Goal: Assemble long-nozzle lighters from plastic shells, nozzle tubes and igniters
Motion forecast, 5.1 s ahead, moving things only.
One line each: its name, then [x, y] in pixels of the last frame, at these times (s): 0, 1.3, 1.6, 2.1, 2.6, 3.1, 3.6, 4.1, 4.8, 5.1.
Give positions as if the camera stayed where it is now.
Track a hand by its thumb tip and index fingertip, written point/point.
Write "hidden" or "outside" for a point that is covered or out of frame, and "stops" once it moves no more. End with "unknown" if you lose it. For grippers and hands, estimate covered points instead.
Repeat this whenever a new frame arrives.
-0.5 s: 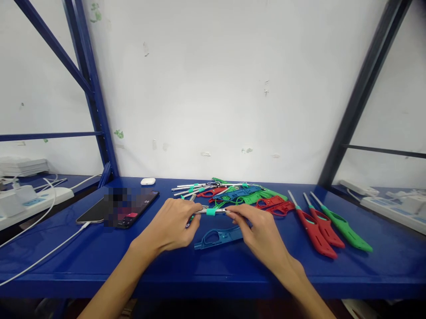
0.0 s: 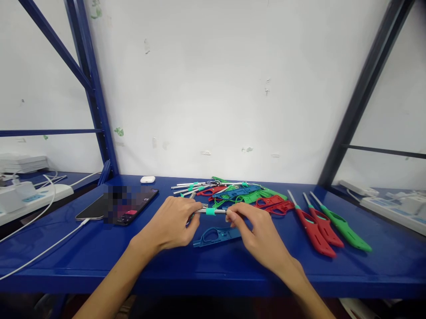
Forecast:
metal nozzle tube with green sleeve and wires: [210, 212] [211, 212] [210, 217] [201, 219] [188, 209] [178, 201] [163, 192] [165, 194] [165, 194] [175, 202]
blue plastic shell half: hidden hidden hidden hidden [237, 214] [239, 215] [236, 215] [237, 214] [227, 252] [227, 246]
left hand: [197, 214]/[198, 220] [211, 216]/[217, 206] [210, 218]/[214, 218] [208, 222]/[213, 220] [193, 212]/[200, 210] [186, 202]/[188, 200] [171, 193]/[173, 192] [175, 194]/[177, 192] [176, 194]/[178, 193] [187, 202]/[187, 201]
right hand: [231, 212]/[227, 222] [228, 211]/[226, 222] [227, 211]/[227, 224] [219, 219]/[218, 226] [244, 206]/[240, 205] [249, 218]/[242, 217] [247, 220]/[239, 210] [249, 219]/[239, 204] [238, 238]/[230, 238] [234, 238]/[229, 241]

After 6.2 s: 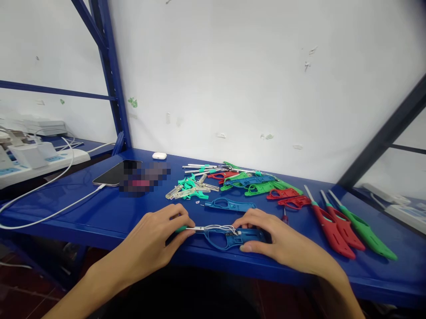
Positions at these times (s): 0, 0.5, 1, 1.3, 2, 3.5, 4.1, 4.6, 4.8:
left hand: [191, 229]/[195, 232] [192, 229]/[197, 232] [190, 228]/[196, 233] [204, 225]/[215, 219] [215, 224]/[218, 231] [206, 229]/[217, 229] [210, 244]/[234, 236] [210, 246]/[231, 248] [209, 243]/[229, 248]
right hand: [241, 247]/[233, 232] [240, 246]/[233, 231] [239, 246]/[229, 226] [239, 249]/[231, 227] [240, 232]/[235, 234] [241, 239]/[235, 245] [241, 239]/[234, 244] [241, 240]/[230, 242] [241, 240]/[228, 238]

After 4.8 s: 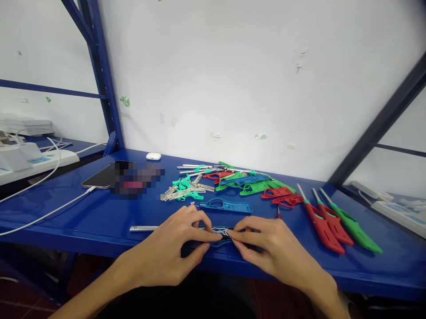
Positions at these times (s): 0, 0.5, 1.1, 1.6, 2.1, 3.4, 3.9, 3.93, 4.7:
left hand: [204, 245]/[224, 249] [204, 246]/[223, 250] [203, 246]/[226, 246] [202, 243]/[219, 248] [201, 241]/[216, 244] [193, 222]/[202, 225] [194, 222]/[204, 232] [194, 222]/[205, 231] [188, 225]/[209, 229]
right hand: [236, 240]/[223, 239] [235, 241]/[225, 243] [234, 242]/[227, 236] [233, 243]/[234, 240] [233, 243]/[236, 239] [234, 240]/[218, 235] stops

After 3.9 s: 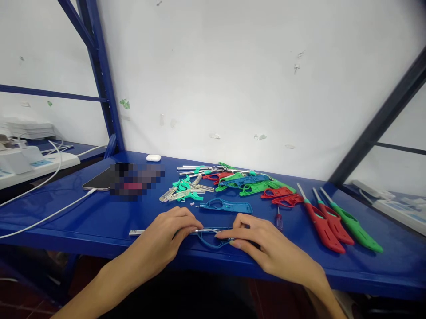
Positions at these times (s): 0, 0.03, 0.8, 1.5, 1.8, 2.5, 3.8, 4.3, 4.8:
left hand: [194, 222]/[204, 232] [194, 223]/[205, 232] [188, 225]/[209, 229] [201, 232]/[207, 232] [201, 234]/[209, 232] [199, 233]/[211, 234] stops
right hand: [231, 241]/[214, 236] [231, 242]/[214, 236] [228, 237]/[216, 234] [227, 239]/[215, 230] [227, 242]/[216, 228] [226, 241]/[218, 230] [227, 246]/[216, 224] [228, 250]/[216, 233] [226, 260]/[212, 229]

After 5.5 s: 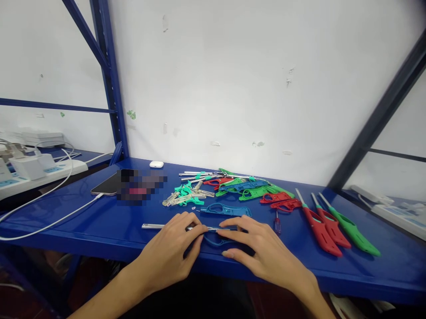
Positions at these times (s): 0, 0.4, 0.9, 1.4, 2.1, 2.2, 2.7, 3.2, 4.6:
small mint-green trigger piece: hidden hidden hidden hidden hidden [201, 184] [214, 189] [213, 228] [218, 232]
left hand: [199, 236]/[212, 232] [200, 236]/[212, 236] [200, 236]/[215, 232] [199, 236]/[214, 226] [196, 200]/[202, 201] [199, 200]/[202, 203] [219, 192]/[215, 190] [213, 216]/[216, 222] [204, 224]/[218, 228]
right hand: [224, 253]/[214, 234] [226, 246]/[217, 232] [225, 248]/[216, 234] [228, 242]/[219, 225] [236, 228]/[237, 236] [235, 229]/[236, 236] [230, 237]/[235, 238] [231, 236]/[231, 241] [231, 242]/[230, 241]

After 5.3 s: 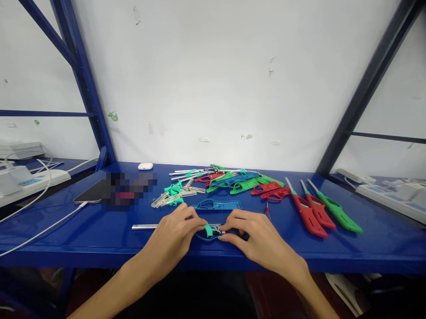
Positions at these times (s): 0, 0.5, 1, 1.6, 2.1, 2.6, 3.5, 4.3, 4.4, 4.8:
left hand: [196, 222]/[208, 227] [199, 220]/[207, 225] [200, 222]/[204, 227] [201, 218]/[204, 226] [201, 219]/[202, 226] [204, 218]/[203, 227] [207, 219]/[208, 227] [210, 221]/[206, 230] stops
right hand: [220, 236]/[221, 235] [220, 236]/[222, 237] [221, 235]/[221, 236] [221, 235]/[222, 235] [222, 232]/[223, 233] [224, 230]/[223, 233] [222, 231]/[222, 230] [223, 227]/[226, 227] stops

